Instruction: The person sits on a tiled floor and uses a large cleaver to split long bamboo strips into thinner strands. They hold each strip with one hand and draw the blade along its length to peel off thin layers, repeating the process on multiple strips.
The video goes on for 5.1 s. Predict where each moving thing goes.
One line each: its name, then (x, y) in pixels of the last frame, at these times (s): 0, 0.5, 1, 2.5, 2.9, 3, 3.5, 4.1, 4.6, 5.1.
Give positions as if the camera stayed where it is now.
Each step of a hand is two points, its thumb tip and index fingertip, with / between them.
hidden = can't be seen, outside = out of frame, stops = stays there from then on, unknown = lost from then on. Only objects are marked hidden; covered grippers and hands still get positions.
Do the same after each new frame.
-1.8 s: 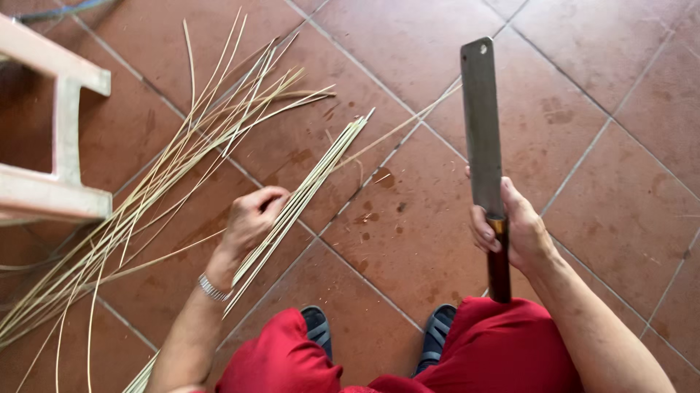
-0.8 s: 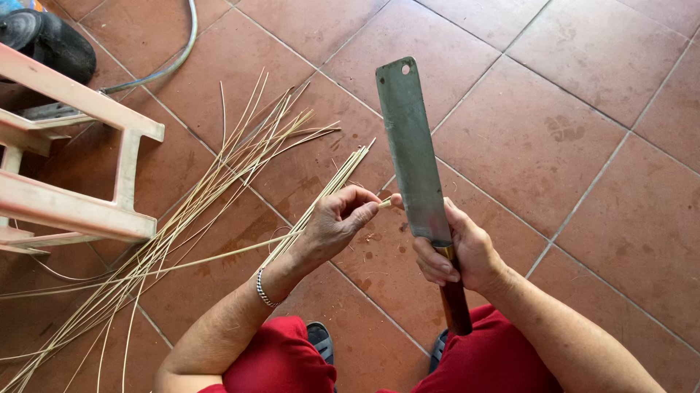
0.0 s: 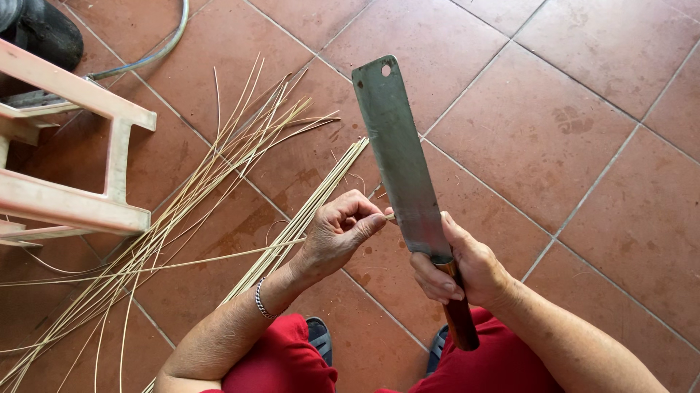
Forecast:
large cleaver with wooden handle: (415, 199) (411, 200) (410, 200) (417, 191) (427, 183) (423, 185) (395, 200) (408, 195) (419, 186) (547, 158)
long thin bamboo strip: (273, 247) (273, 251) (273, 261) (268, 254) (271, 255) (271, 256) (269, 262) (269, 253) (257, 261) (353, 202)
left hand: (383, 221)/(383, 222) (384, 224)/(381, 227) (386, 228)/(384, 233) (377, 233)/(381, 233) (377, 235)/(381, 238) (377, 235)/(382, 240) (385, 240)/(389, 238) (378, 237)/(377, 236) (371, 228)/(378, 236) (348, 209)/(353, 206)
right hand: (450, 209)/(393, 220) (448, 216)/(390, 221) (448, 221)/(389, 224) (457, 208)/(391, 219) (468, 204)/(388, 226) (468, 213)/(389, 229) (447, 228)/(387, 242) (449, 215)/(383, 233) (464, 205)/(402, 233) (588, 181)/(482, 156)

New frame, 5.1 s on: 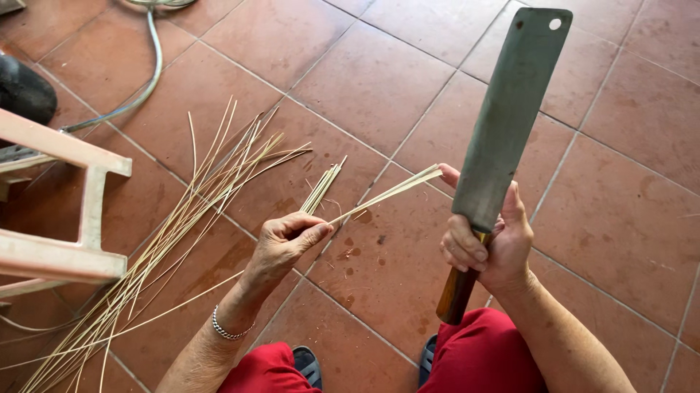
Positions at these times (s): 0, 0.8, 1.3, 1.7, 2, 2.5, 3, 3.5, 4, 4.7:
large cleaver with wooden handle: (490, 166) (394, 212) (370, 223) (308, 334) (331, 346) (343, 354) (305, 348) (395, 251) (439, 199) (363, 245)
long thin bamboo strip: (328, 224) (271, 274) (358, 235) (340, 310) (344, 322) (346, 327) (345, 326) (359, 298) (346, 264) (358, 267)
left hand: (324, 230)/(329, 228) (355, 234)/(357, 237) (347, 245)/(355, 239) (339, 313)/(346, 294) (343, 327)/(352, 310) (343, 324)/(352, 314) (349, 330)/(348, 305) (354, 305)/(350, 290) (340, 270)/(326, 271) (353, 271)/(335, 274)
right hand: (524, 182)/(438, 170) (423, 209)/(367, 229) (405, 235)/(373, 252) (396, 346)/(351, 323) (404, 358)/(355, 332) (408, 363)/(358, 340) (418, 354)/(362, 331) (454, 272)/(422, 318) (482, 225)/(408, 229) (404, 250)/(359, 270)

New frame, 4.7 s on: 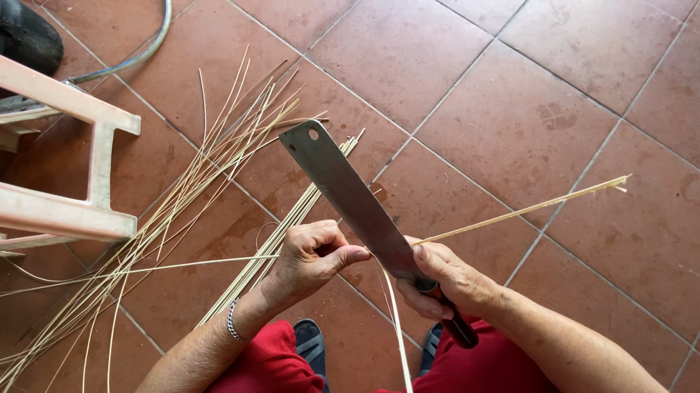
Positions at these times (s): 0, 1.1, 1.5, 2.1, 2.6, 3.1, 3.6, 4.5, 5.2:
large cleaver with wooden handle: (377, 231) (422, 169) (423, 166) (425, 154) (377, 185) (375, 194) (378, 189) hidden (426, 206)
long thin bamboo strip: (370, 253) (337, 212) (320, 212) (303, 199) (360, 194) (360, 207) (352, 212) (479, 371) (332, 270)
left hand: (364, 256)/(345, 257) (331, 217)/(325, 215) (317, 215)/(316, 212) (300, 200)/(302, 200) (354, 200)/(352, 204) (349, 214)/(353, 211) (344, 220)/(345, 222) (268, 343)/(261, 336) (323, 272)/(318, 262)
right hand: (422, 241)/(370, 256) (449, 166)/(408, 184) (444, 156)/(407, 173) (444, 140)/(404, 155) (405, 175)/(364, 205) (403, 188)/(361, 215) (408, 194)/(352, 210) outside/(340, 378) (469, 235)/(396, 253)

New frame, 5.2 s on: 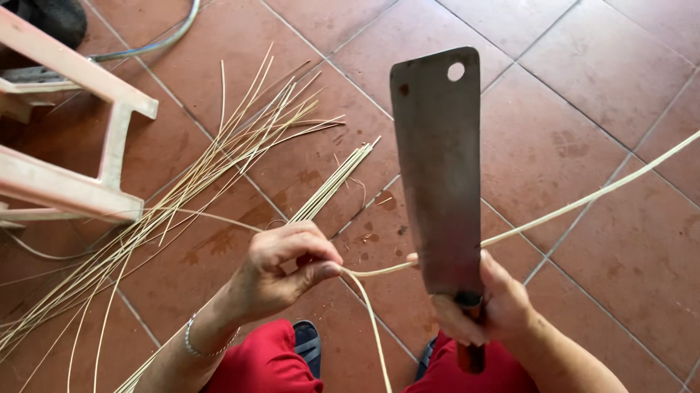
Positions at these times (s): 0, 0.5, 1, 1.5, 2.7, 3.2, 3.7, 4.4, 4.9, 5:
large cleaver with wooden handle: (446, 218) (464, 171) (477, 164) (484, 159) (417, 177) (356, 233) (395, 218) (449, 198) (458, 172) (464, 168)
long thin bamboo strip: (348, 271) (340, 229) (333, 213) (324, 207) (364, 199) (363, 272) outside (378, 264) (355, 233) (344, 227)
left hand: (339, 272)/(336, 261) (333, 236)/(333, 232) (324, 219)/(327, 216) (316, 212)/(319, 210) (347, 209)/(351, 209) (347, 267)/(343, 264) (291, 359)/(295, 344) (335, 255)/(331, 247) (335, 236)/(332, 232) (331, 231)/(327, 230)
right hand: (487, 251)/(411, 261) (496, 180)/(435, 190) (500, 159)/(449, 167) (507, 151)/(463, 159) (447, 180)/(392, 191) (408, 260)/(378, 283) unknown

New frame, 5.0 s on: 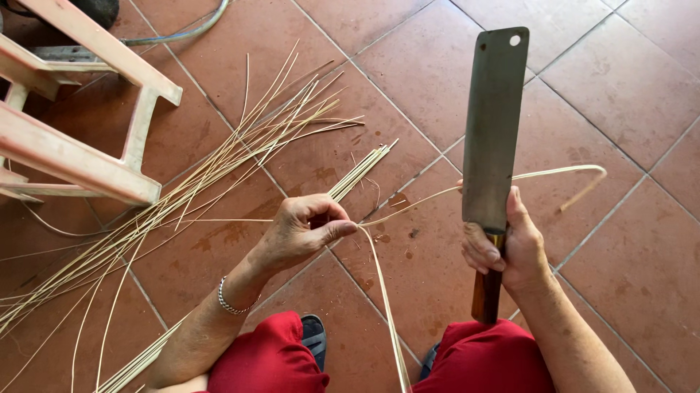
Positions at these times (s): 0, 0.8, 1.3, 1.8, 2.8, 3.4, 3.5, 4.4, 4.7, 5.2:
large cleaver with wooden handle: (489, 177) (491, 166) (501, 165) (381, 186) (397, 171) (411, 171) (413, 169) (379, 186) (380, 183) (320, 180)
long thin bamboo strip: (364, 226) (350, 204) (336, 194) (382, 186) (418, 158) (436, 156) (437, 154) (409, 156) (412, 160) (416, 184)
left hand: (351, 228)/(347, 227) (341, 207)/(343, 206) (330, 199)/(332, 199) (353, 194)/(357, 196) (350, 191)/(351, 193) (343, 195)/(345, 196) (342, 195)/(344, 196) (358, 188)/(359, 204) (361, 190)/(349, 175) (391, 220)/(392, 178)
right hand: (523, 186)/(458, 188) (515, 162)/(470, 164) (527, 156)/(474, 159) (400, 177)/(377, 204) (408, 156)/(386, 184) (421, 155)/(399, 173) (424, 155)/(402, 172) (394, 169)/(368, 197) (394, 172)/(387, 212) (363, 215)/(368, 234)

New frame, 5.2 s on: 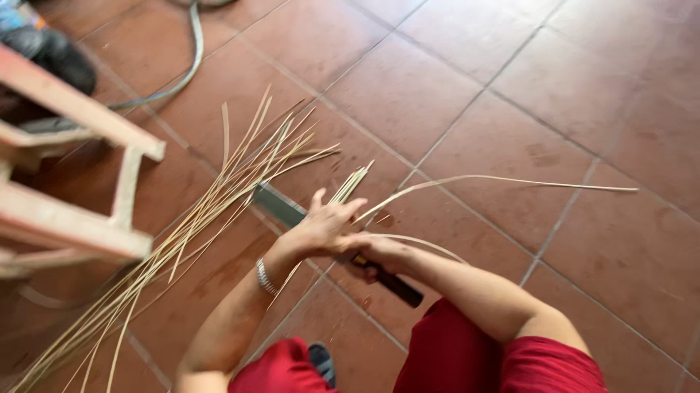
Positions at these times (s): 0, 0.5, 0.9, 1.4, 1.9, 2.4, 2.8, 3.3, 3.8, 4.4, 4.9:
large cleaver with wooden handle: (293, 215) (334, 249) (325, 248) (326, 292) (358, 233) (345, 208) (337, 200) (339, 212) (322, 218) (264, 217) (277, 225)
long thin bamboo strip: (383, 204) (382, 189) (354, 170) (272, 126) (193, 177) (115, 228) (116, 299) (176, 240) (185, 222) (250, 231) (271, 240)
left hand: (366, 241)/(361, 202) (353, 215)/(356, 217) (340, 199)/(344, 199) (273, 148)/(278, 146) (147, 204)/(149, 200) (41, 294)/(44, 287) (46, 371)/(51, 365) (172, 249)/(175, 251) (180, 228)/(180, 225) (239, 245)/(247, 243) (265, 252)/(272, 251)
right hand: (339, 241)/(347, 258) (340, 237)/(347, 262) (331, 238)/(338, 262) (330, 284)/(325, 283) (362, 233)/(363, 231) (346, 210)/(348, 206) (338, 203)/(346, 195) (342, 231)/(345, 206) (324, 225)/(322, 216) (283, 219)/(263, 243) (296, 222)/(272, 237)

